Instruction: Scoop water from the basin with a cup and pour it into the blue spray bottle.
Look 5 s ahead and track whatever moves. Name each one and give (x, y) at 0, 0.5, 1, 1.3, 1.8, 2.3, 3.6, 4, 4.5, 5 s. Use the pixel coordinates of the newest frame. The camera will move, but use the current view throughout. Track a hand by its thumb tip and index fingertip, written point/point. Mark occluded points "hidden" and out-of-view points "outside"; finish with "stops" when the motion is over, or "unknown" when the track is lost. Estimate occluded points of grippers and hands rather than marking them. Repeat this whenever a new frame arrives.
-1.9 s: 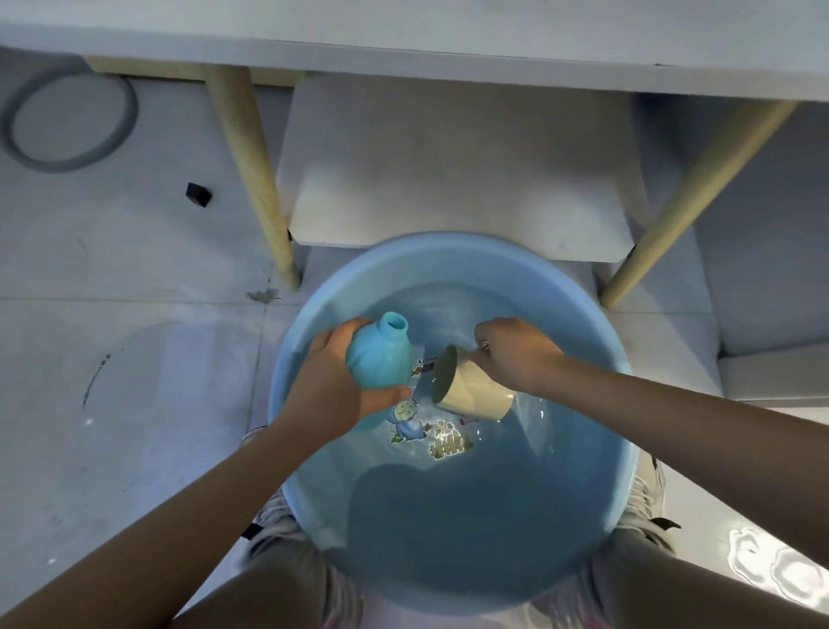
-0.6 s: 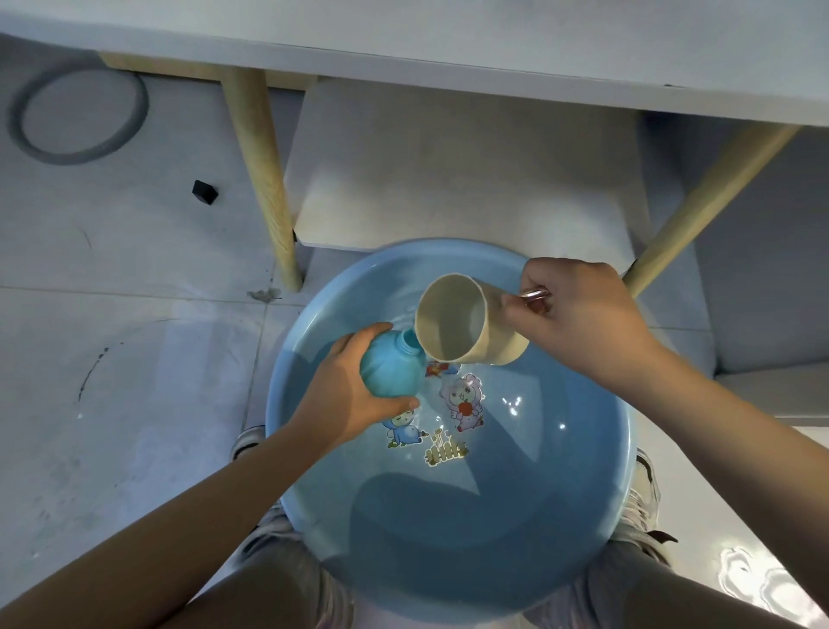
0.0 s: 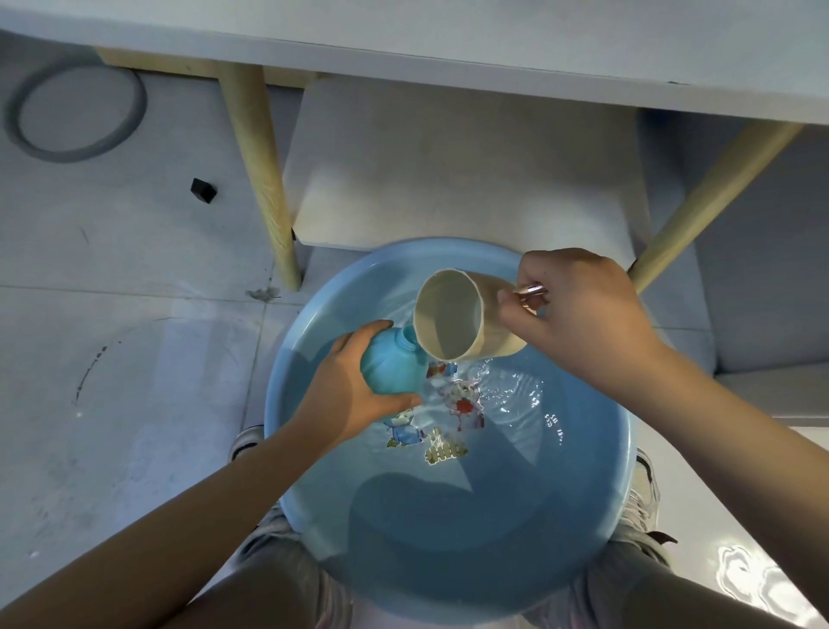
beige cup with ring handle: (466, 315) (469, 310) (466, 308) (463, 304) (463, 299) (458, 295) (449, 281) (446, 280) (489, 319) (459, 355)
left hand: (418, 400)/(391, 322) (418, 397)/(392, 320) (421, 395)/(394, 317) (422, 396)/(395, 320) (425, 396)/(397, 318) (424, 397)/(397, 321) (428, 396)/(400, 321) (429, 394)/(401, 322) (417, 391)/(384, 325) (409, 382)/(370, 317)
right hand: (504, 290)/(531, 301) (510, 279)/(538, 292) (505, 279)/(531, 288) (506, 282)/(525, 290) (505, 278)/(522, 285) (499, 276)/(514, 288) (486, 269)/(494, 298) (480, 272)/(492, 299) (510, 284)/(529, 290) (504, 399)/(484, 376)

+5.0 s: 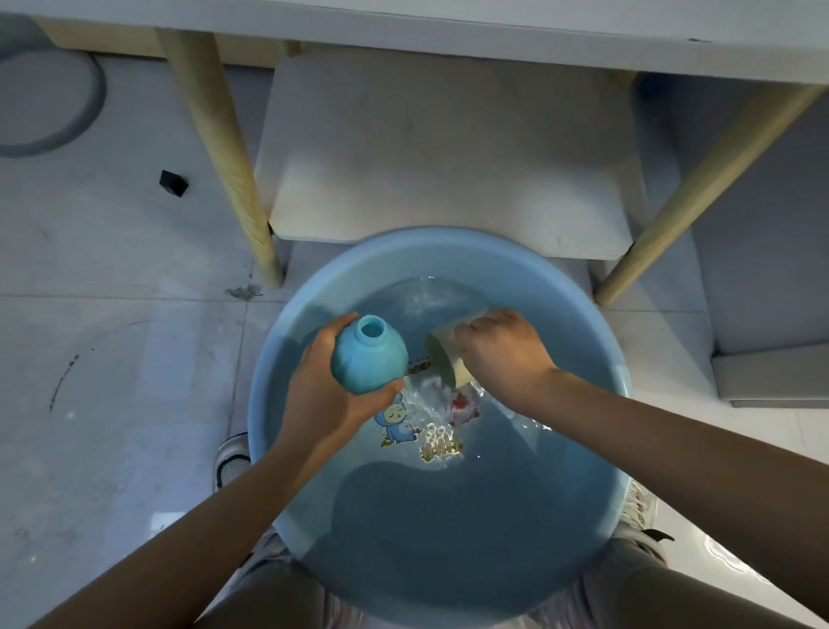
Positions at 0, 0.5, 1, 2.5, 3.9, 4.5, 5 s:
blue spray bottle body: (369, 355) (362, 353) (370, 350) (386, 342) (390, 345) stops
beige cup with ring handle: (452, 351) (457, 364) (458, 311) (458, 288) (459, 269) stops
left hand: (400, 384)/(356, 316) (393, 377)/(348, 316) (402, 374)/(358, 310) (416, 370)/(378, 296) (418, 375)/(384, 301) (420, 380)/(391, 306) (421, 379)/(393, 306)
right hand: (500, 395)/(478, 373) (494, 338)/(521, 347) (510, 299)/(536, 315) (501, 265)/(529, 283) (503, 245)/(530, 268) (494, 249)/(522, 275) (494, 244)/(518, 276)

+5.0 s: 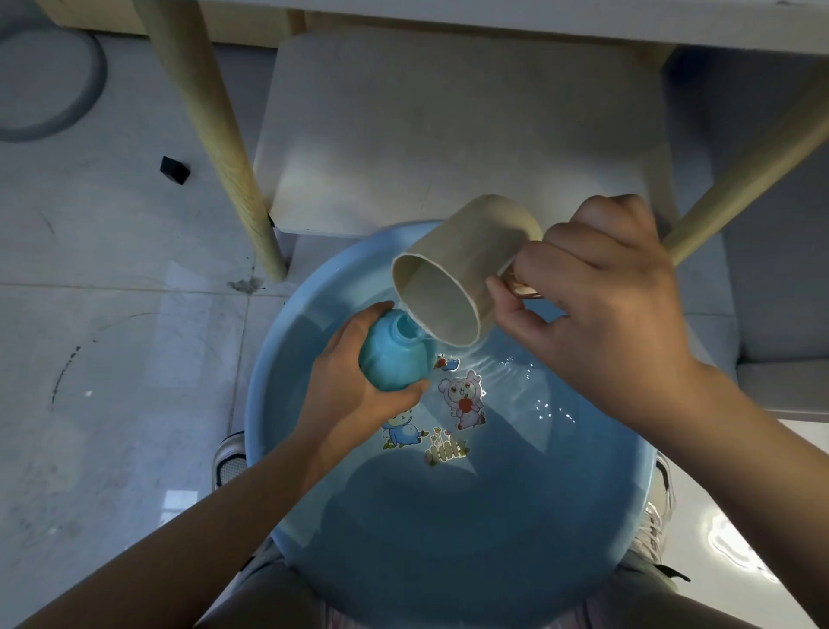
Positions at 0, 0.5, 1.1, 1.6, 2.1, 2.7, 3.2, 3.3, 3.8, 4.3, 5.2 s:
blue spray bottle body: (396, 350) (398, 351) (396, 352) (386, 352) (378, 350) (382, 353) (386, 358) stops
beige cup with ring handle: (462, 268) (462, 258) (469, 266) (479, 348) (466, 355) (462, 297) (450, 295) (450, 296) (451, 288) (456, 274) (455, 263)
left hand: (426, 384)/(397, 307) (429, 385)/(398, 308) (423, 386)/(391, 306) (412, 384)/(379, 308) (406, 382)/(367, 306) (409, 384)/(374, 308) (413, 389)/(385, 313) (414, 388)/(386, 313) (412, 390)/(380, 313) (416, 393)/(389, 320) (415, 392)/(388, 315)
right hand: (509, 246)/(533, 282) (509, 241)/(529, 278) (518, 245)/(552, 274) (521, 372)/(507, 363) (498, 328)/(529, 342) (502, 277)/(549, 304) (499, 275)/(531, 299) (498, 273)/(530, 299) (503, 267)/(537, 296) (510, 255)/(542, 290) (503, 249)/(533, 289)

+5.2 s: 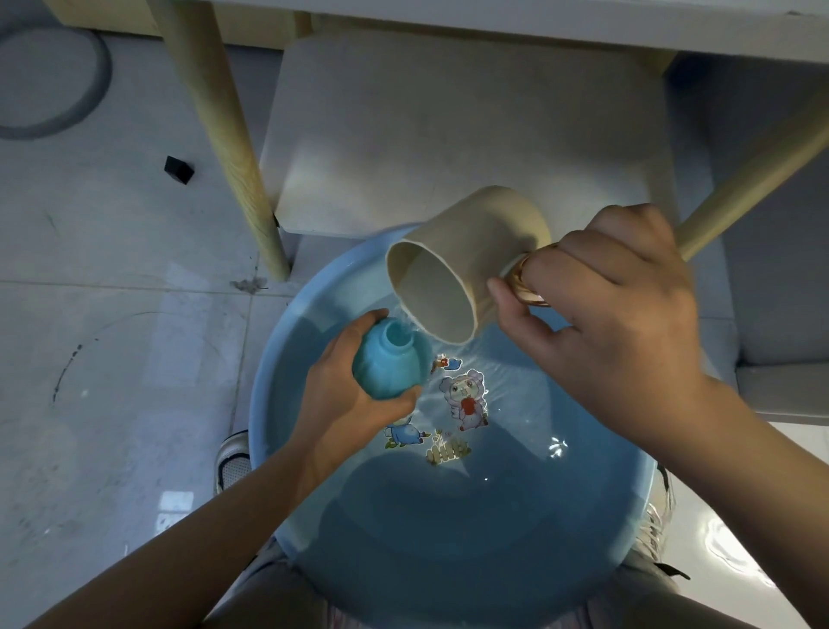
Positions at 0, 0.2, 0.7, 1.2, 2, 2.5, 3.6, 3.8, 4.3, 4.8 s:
blue spray bottle body: (391, 359) (394, 358) (395, 357) (396, 359) (396, 359) (397, 359) (383, 353) (370, 350) hidden hidden
beige cup with ring handle: (464, 263) (465, 263) (464, 261) (458, 264) (452, 261) (446, 257) (474, 306) (500, 323) hidden hidden
left hand: (419, 392)/(393, 315) (420, 393)/(394, 315) (421, 390)/(398, 317) (423, 390)/(400, 322) (422, 390)/(400, 324) (425, 389)/(399, 324) (417, 387)/(379, 300) (407, 402)/(373, 280) unknown
right hand: (512, 250)/(541, 290) (510, 250)/(539, 292) (508, 251)/(531, 296) (499, 261)/(524, 303) (493, 272)/(507, 307) (497, 270)/(499, 299) (528, 272)/(541, 302) (549, 252)/(586, 294) unknown

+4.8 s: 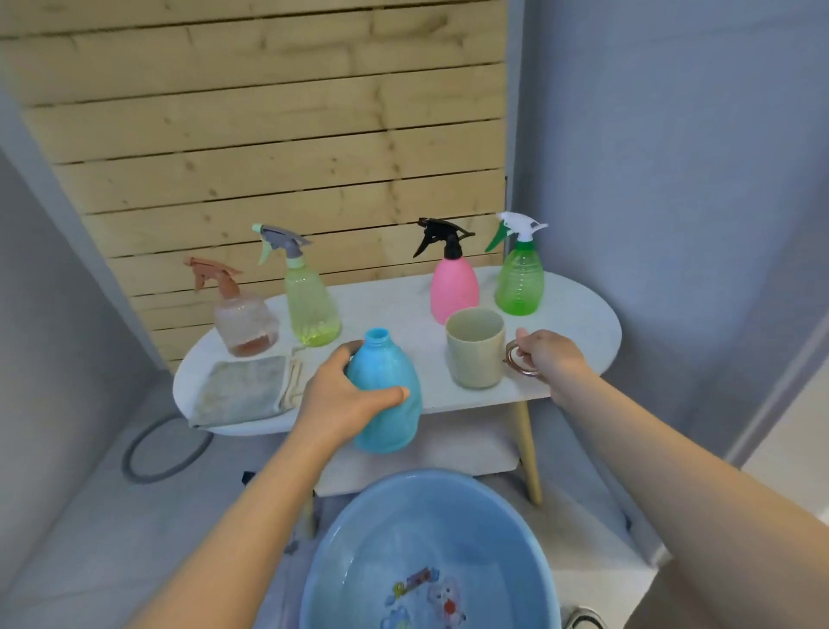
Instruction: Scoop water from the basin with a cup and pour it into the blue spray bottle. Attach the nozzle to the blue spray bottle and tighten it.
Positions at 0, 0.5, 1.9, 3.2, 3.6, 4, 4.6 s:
blue spray bottle body: (383, 392) (401, 395) (304, 401) (324, 418) stops
beige cup with ring handle: (475, 348) (482, 342) (451, 353) stops
grey and blue spray nozzle: hidden hidden (383, 367) (414, 290) (423, 272) (396, 286) (424, 257)
left hand: (406, 392)/(375, 346) (420, 395)/(392, 353) (334, 412)/(290, 358) (352, 428)/(313, 374) (346, 433)/(308, 378) (351, 436)/(316, 379) (351, 434)/(315, 377)
right hand: (517, 328)/(519, 353) (519, 329)/(524, 337) (392, 378)/(374, 353) (411, 326)/(403, 295) (431, 314)/(410, 286) (411, 324)/(387, 308) (437, 297)/(412, 277)

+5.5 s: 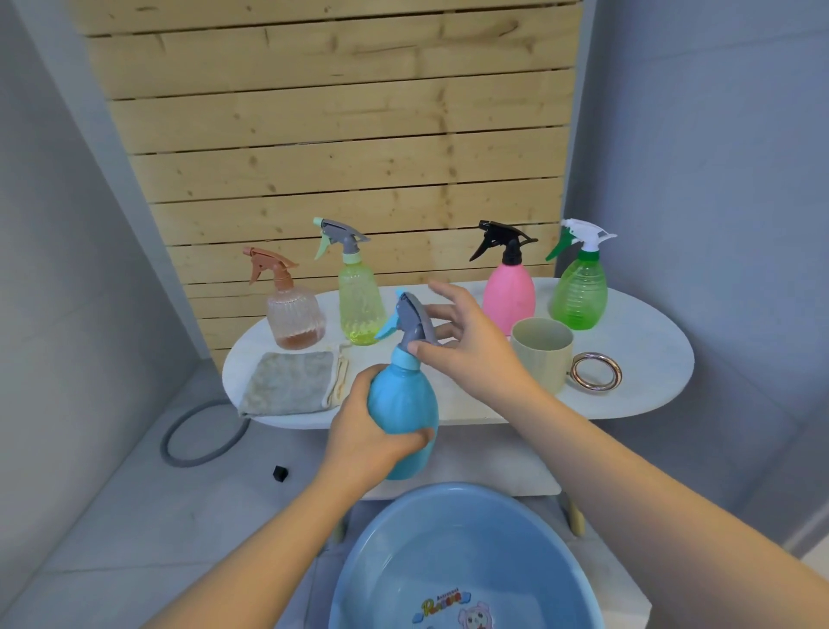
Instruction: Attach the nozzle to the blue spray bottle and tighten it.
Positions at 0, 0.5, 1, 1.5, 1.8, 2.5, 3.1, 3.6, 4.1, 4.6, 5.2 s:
blue spray bottle body: (403, 415) (405, 409) (407, 405) (412, 400) (404, 389) (406, 392) (418, 399) (433, 424) (434, 422) (425, 408) (427, 411)
grey and blue spray nozzle: (411, 324) (404, 314) (401, 309) (418, 304) (396, 298) (394, 298) (410, 302) (439, 321) (434, 310) (420, 299) (417, 299)
left hand: (430, 427)/(396, 371) (437, 419)/(396, 362) (448, 411)/(401, 356) (451, 401)/(409, 357) (446, 398)/(397, 347) (439, 395)/(391, 345) (447, 411)/(410, 345) (451, 442)/(441, 370) (450, 439)/(438, 369) (446, 426)/(426, 354) (445, 425)/(426, 358)
right hand: (407, 341)/(422, 285) (390, 352)/(394, 344) (388, 339)/(393, 345) (386, 343)/(409, 334) (399, 340)/(394, 329) (400, 336)/(399, 335) (397, 336)/(401, 337) (431, 350)/(412, 353) (425, 352)/(418, 341) (402, 345)/(399, 349) (405, 350)/(397, 340)

